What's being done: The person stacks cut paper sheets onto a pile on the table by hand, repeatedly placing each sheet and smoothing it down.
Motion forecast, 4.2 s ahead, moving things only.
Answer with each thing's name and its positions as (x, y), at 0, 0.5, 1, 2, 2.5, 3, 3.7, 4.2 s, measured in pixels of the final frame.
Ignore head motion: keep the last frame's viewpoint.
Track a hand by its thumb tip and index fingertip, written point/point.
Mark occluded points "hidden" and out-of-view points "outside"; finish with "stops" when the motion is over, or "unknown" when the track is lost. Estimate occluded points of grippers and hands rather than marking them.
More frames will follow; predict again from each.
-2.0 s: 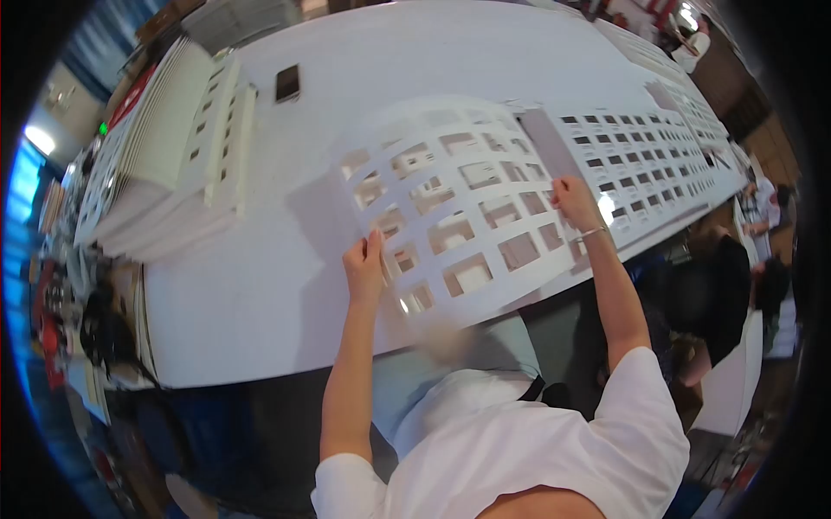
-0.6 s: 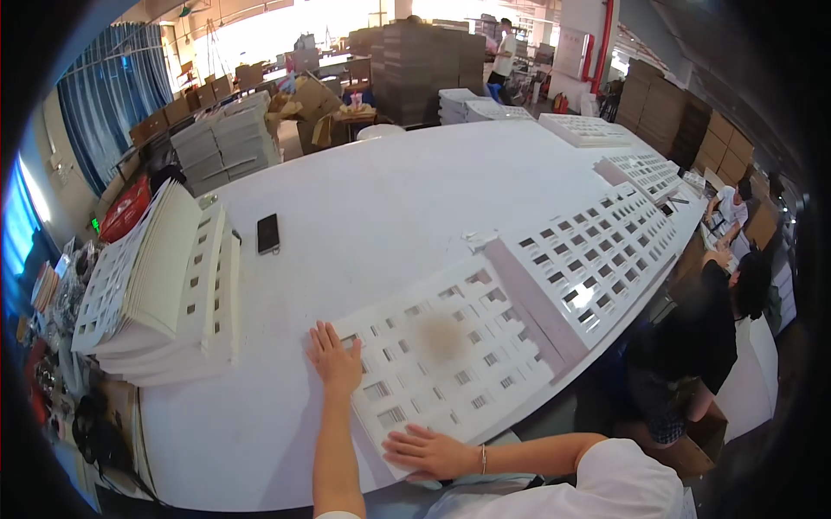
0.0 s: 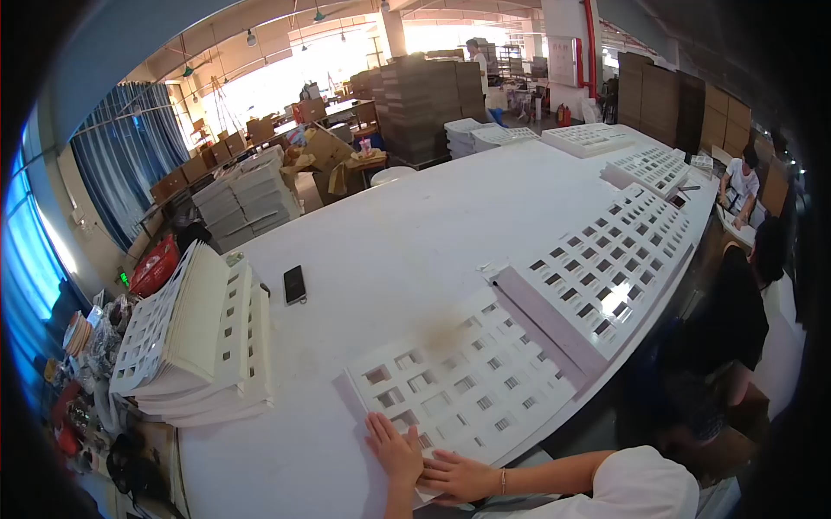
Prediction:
left hand: (415, 429)/(377, 415) (416, 429)/(379, 416) (416, 430)/(378, 417) (416, 430)/(377, 415) (417, 427)/(375, 408) outside/(698, 488) unknown
right hand: (436, 500)/(414, 481) (441, 433)/(432, 433) unknown

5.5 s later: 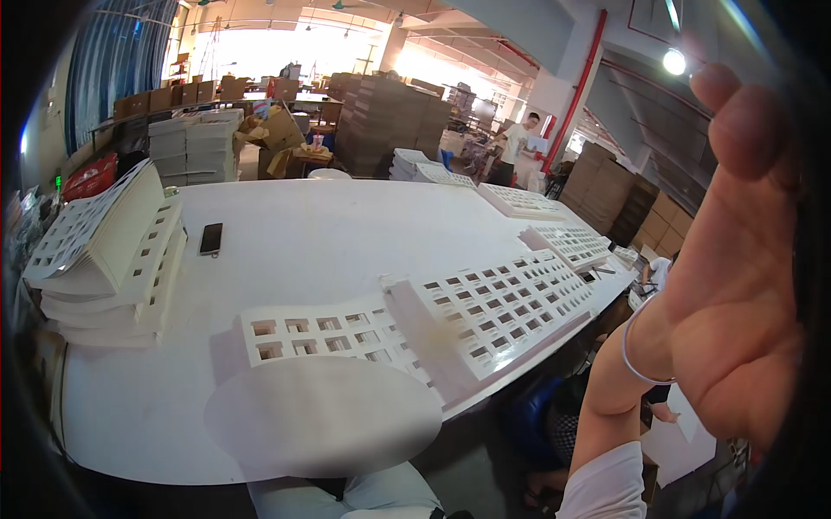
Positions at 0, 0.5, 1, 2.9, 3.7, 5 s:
white paper sheet with window cutouts: (509, 301) (509, 301) (509, 301) (509, 301) (509, 301) (328, 339)

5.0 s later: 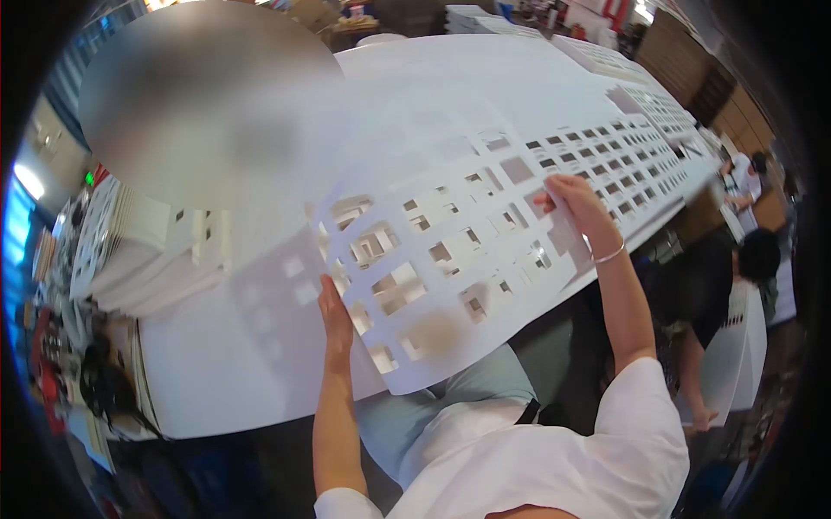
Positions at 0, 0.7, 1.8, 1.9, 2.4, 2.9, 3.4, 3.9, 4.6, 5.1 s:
white paper sheet with window cutouts: (435, 234) (430, 255) (432, 265) (430, 263) (437, 260) (437, 260) hidden hidden hidden hidden
white paper sheet with window cutouts: (613, 166) (613, 166) (613, 166) (613, 166) (613, 166) (600, 178) (452, 233) (441, 234) (447, 255) (431, 259)
left hand: (329, 275)/(354, 274) (342, 277)/(353, 284) (367, 260)/(331, 245) (380, 286)/(342, 269) (383, 293)/(345, 274) (383, 295)/(343, 275) (345, 291)/(360, 283) (356, 279)/(360, 287) (353, 283)/(354, 292) (354, 231)/(321, 217)
right hand: (546, 177)/(542, 192) (405, 365)/(385, 329) (392, 371)/(377, 343) (394, 371)/(380, 345) (549, 209)/(560, 194) (556, 196)/(561, 200) (538, 182)/(533, 193) (529, 207)/(527, 216) (404, 384)/(380, 355) (408, 378)/(381, 351)

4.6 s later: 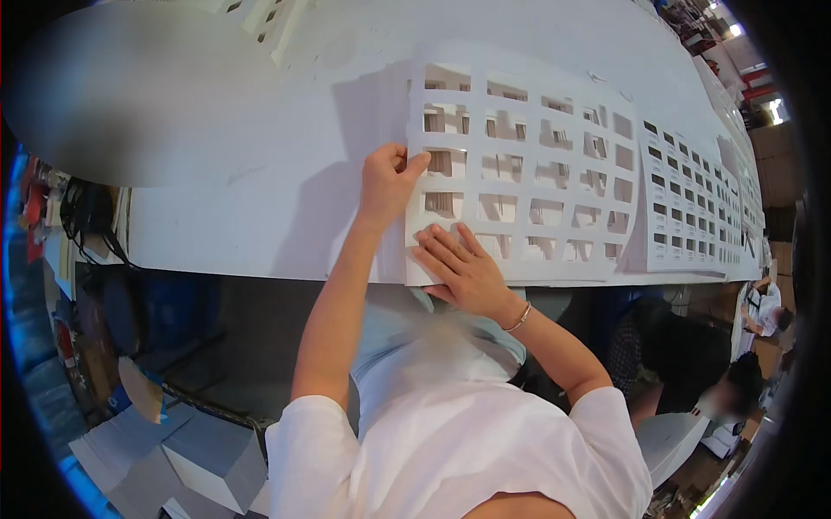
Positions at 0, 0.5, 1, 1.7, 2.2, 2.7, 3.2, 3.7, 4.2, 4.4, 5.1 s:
white paper sheet with window cutouts: (532, 175) (509, 166) (524, 168) (521, 178) (521, 178) hidden hidden hidden hidden hidden hidden
white paper sheet with window cutouts: (688, 208) (688, 208) (688, 208) (696, 205) (641, 178) (530, 159) (530, 174) (518, 172) (514, 174) (512, 173) (525, 173)
left hand: (420, 150)/(413, 161) (442, 95)/(409, 63) (451, 148)/(414, 111) unknown
right hand: (424, 293)/(414, 248) (428, 286)/(415, 243) (425, 285)/(420, 246) (648, 198)/(656, 196) (669, 189)/(659, 197) (637, 177)/(627, 190) (646, 188)/(656, 181) (433, 294)/(415, 255) (426, 293)/(413, 250) (420, 289)/(412, 246) (457, 274)/(463, 238)

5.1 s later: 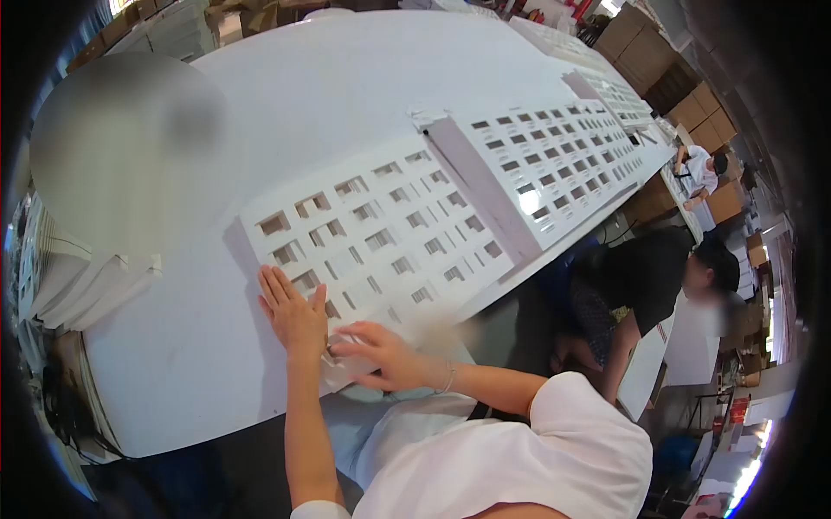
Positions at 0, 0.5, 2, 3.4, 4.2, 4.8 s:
white paper sheet with window cutouts: (561, 153) (562, 155) (379, 251) (337, 261) (322, 292) (322, 292)
white paper sheet with window cutouts: hidden hidden (538, 164) (538, 164) (561, 157) (361, 232)
left hand: (321, 286)/(273, 269) (319, 288)/(272, 270) (287, 283)/(291, 304) (289, 236)/(248, 225) (316, 291)/(270, 273) (272, 290)/(284, 273)
right hand: (359, 364)/(343, 337) (503, 193)/(513, 194) (460, 201)/(483, 167) (347, 382)/(321, 359) (501, 199)/(514, 185) (492, 166)/(479, 181)

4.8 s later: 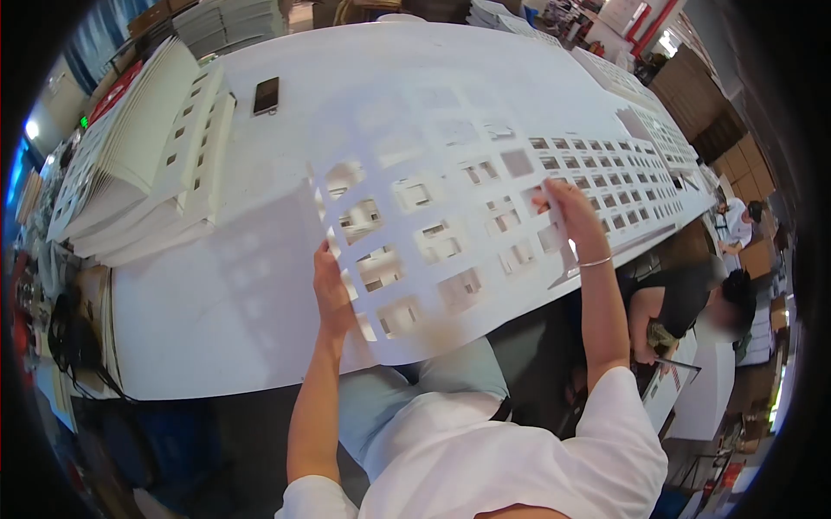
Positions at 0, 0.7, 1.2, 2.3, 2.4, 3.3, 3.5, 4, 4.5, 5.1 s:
white paper sheet with window cutouts: (435, 214) (423, 220) (422, 219) (450, 181) (438, 193) (431, 239) (430, 238) (424, 244) (431, 242) (438, 236)
left hand: (336, 255)/(347, 244) (338, 238)/(340, 252) (335, 232)/(342, 250) (309, 223)/(345, 248) (305, 223)/(344, 249) (316, 223)/(339, 235) (322, 227)/(341, 236) (323, 229)/(345, 241) (319, 227)/(341, 242) (333, 230)/(344, 243)
right hand: (550, 181)/(537, 193) (519, 213)/(528, 202) (403, 342)/(389, 304) (509, 278)/(491, 232) (466, 325)/(459, 272) (375, 373)/(357, 341) (376, 373)/(359, 341) (380, 371)/(363, 342) stops

